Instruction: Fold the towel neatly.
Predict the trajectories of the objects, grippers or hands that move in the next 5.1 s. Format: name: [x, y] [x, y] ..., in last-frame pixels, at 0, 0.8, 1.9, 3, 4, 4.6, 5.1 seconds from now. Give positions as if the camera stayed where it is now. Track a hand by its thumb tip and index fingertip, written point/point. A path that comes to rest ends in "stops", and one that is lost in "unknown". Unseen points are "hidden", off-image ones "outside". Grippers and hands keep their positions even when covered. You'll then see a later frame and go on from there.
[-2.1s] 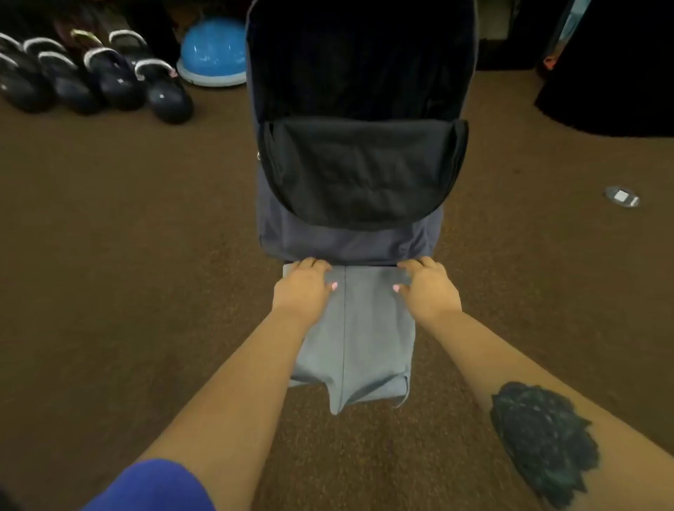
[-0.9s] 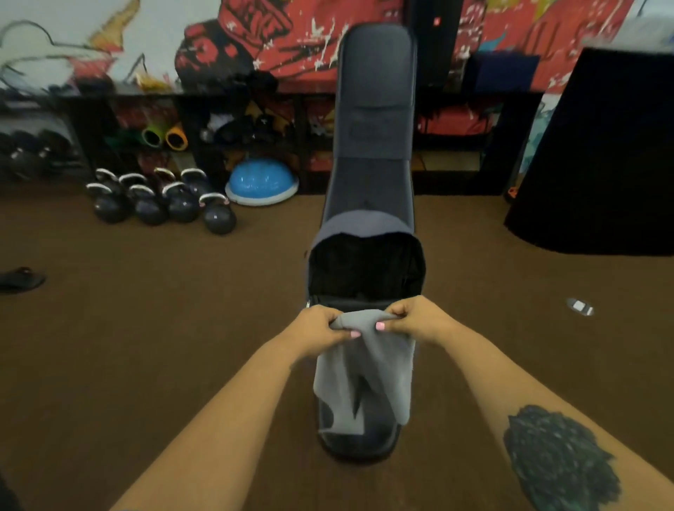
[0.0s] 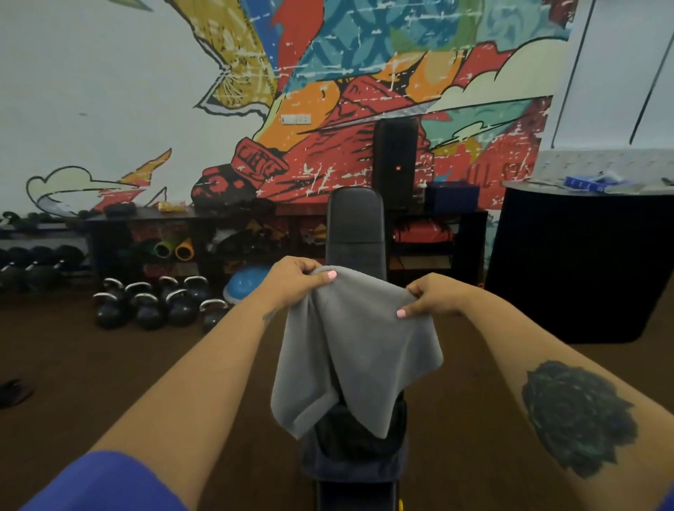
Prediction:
gray towel: [356, 339] [380, 329] [391, 345] [380, 417] [379, 431] [389, 400] [418, 371]
left hand: [335, 272]/[331, 283] [313, 319]/[303, 313] [335, 291]/[359, 279] [375, 327]/[364, 341] [387, 315]/[386, 314] [400, 355]/[383, 350] [343, 343]/[327, 340]
right hand: [394, 316]/[403, 311] [443, 246]/[441, 254] [441, 255]/[439, 255] [389, 321]/[385, 312] [393, 322]/[385, 314] [405, 304]/[392, 307] [467, 284]/[460, 281]

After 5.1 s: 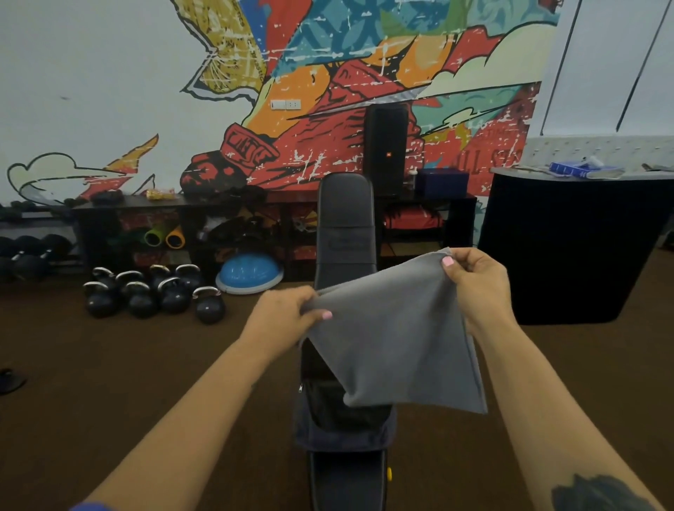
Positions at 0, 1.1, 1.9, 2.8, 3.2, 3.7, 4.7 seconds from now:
gray towel: [400, 335] [375, 321] [403, 330] [402, 359] [408, 392] [376, 343] [377, 349]
left hand: [332, 312]/[316, 310] [308, 266]/[306, 269] [328, 311]/[325, 292] [370, 322]/[380, 335] [423, 343]/[421, 337] [397, 268]/[381, 275] [396, 259]/[379, 266]
right hand: [445, 256]/[438, 253] [459, 267]/[448, 265] [477, 258]/[467, 258] [453, 257]/[443, 255] [411, 270]/[403, 274] [403, 265]/[389, 265] [396, 263]/[392, 254]

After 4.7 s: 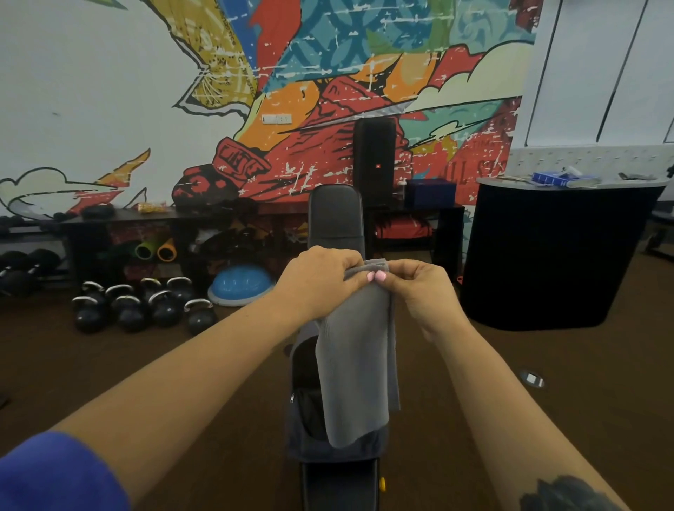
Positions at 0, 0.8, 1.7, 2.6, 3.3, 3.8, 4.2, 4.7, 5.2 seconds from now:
gray towel: [358, 353] [370, 350] [335, 291] [360, 308] [363, 333] [357, 343] [352, 332] [360, 324] [358, 314]
left hand: [375, 267]/[360, 273] [381, 282]/[369, 246] [356, 200]/[332, 207] [286, 290]/[282, 294] [375, 324]/[372, 320] [343, 289]/[351, 293] [336, 281]/[341, 287] [337, 277]/[320, 284] [338, 282]/[329, 279]
right hand: [375, 271]/[372, 263] [372, 264]/[366, 265] [357, 326]/[360, 318] [424, 273]/[421, 273] [352, 251]/[351, 234] [393, 268]/[405, 278] [374, 292]/[363, 312] [382, 282]/[381, 268] [379, 279]/[382, 277]

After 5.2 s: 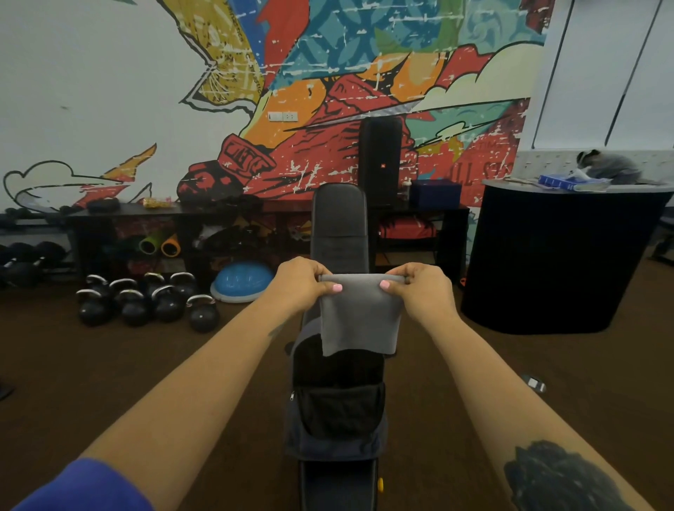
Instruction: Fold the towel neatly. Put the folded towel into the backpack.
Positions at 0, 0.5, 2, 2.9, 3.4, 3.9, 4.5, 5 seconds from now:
gray towel: [360, 314] [353, 310] [327, 313] [332, 339] [338, 312] [348, 290] [362, 308] [351, 339]
left hand: [341, 281]/[332, 278] [332, 263]/[334, 272] [320, 293]/[319, 279] [326, 312]/[327, 303] [335, 310]/[332, 295] [345, 288]/[334, 284] [331, 312]/[338, 315] [329, 355]/[328, 351]
right hand: [382, 279]/[385, 277] [383, 268]/[385, 274] [342, 296]/[342, 291] [329, 318]/[342, 321] [336, 290]/[337, 296] [349, 290]/[351, 286] [364, 307]/[370, 301] [361, 335]/[359, 329]

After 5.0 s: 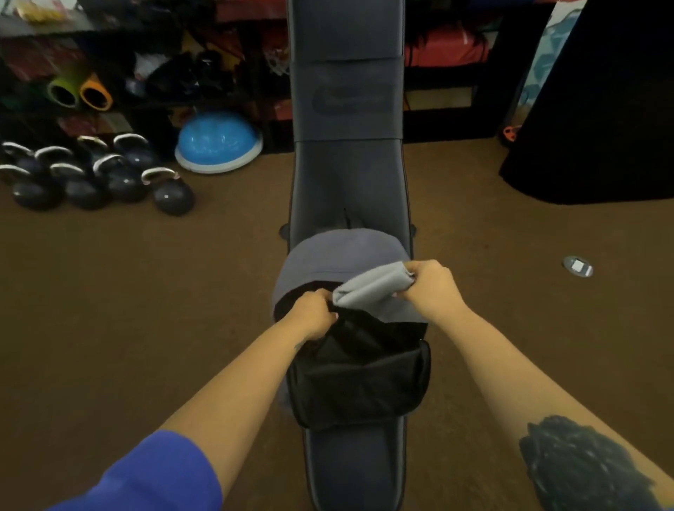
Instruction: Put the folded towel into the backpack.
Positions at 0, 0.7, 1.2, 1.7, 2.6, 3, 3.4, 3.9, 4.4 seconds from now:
gray towel: [377, 291] [354, 285] hidden hidden hidden hidden hidden hidden hidden
gray-blue backpack: [352, 329] [357, 329] [361, 329] [371, 327] [358, 331] [359, 326] [365, 319] [357, 322] [356, 324]
black bottle: hidden [358, 337] [358, 337] hidden hidden hidden hidden [337, 329] [339, 330]
left hand: [337, 311]/[334, 296] [337, 310]/[335, 301] [326, 332]/[331, 335] [322, 334]/[327, 337] [325, 284]/[329, 289] [326, 294]/[333, 274] [317, 320]/[320, 289] [327, 343]/[331, 299] [321, 348]/[321, 299]
right hand: [398, 287]/[391, 269] [372, 271]/[379, 262] unknown

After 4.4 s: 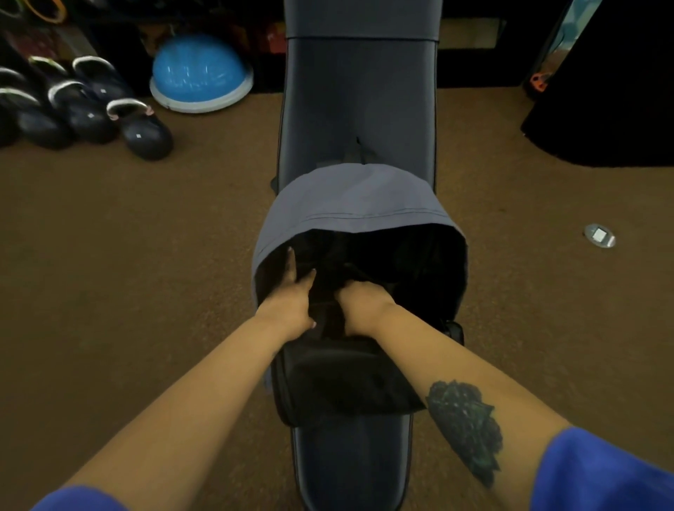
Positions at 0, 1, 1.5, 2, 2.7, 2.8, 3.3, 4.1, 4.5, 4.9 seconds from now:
black bottle: [339, 300] [394, 295] [406, 310] [398, 310] [399, 310] [400, 311] [401, 309] [400, 306] stops
flat dark gray case: [333, 325] [333, 325] [333, 325] [333, 325] [333, 325] [333, 325] [350, 330] [356, 340] stops
brown snack packet: hidden hidden [321, 298] [321, 298] [321, 298] [321, 298] [321, 298] [321, 298] [348, 307] [349, 308]
left hand: [316, 321]/[318, 260] [337, 337]/[323, 264] [330, 338]/[318, 267] [319, 301]/[333, 296] [331, 309]/[340, 295] [329, 312]/[336, 298] [345, 331]/[341, 313] [353, 330]/[345, 324] [337, 306]/[339, 290] [332, 295]/[336, 278]
right hand: [337, 323]/[337, 304] [388, 317]/[383, 274] [404, 335]/[401, 281] [382, 334]/[392, 278] [382, 326]/[392, 285] [382, 326]/[392, 285] [382, 325]/[394, 285] [382, 319]/[393, 281] stops

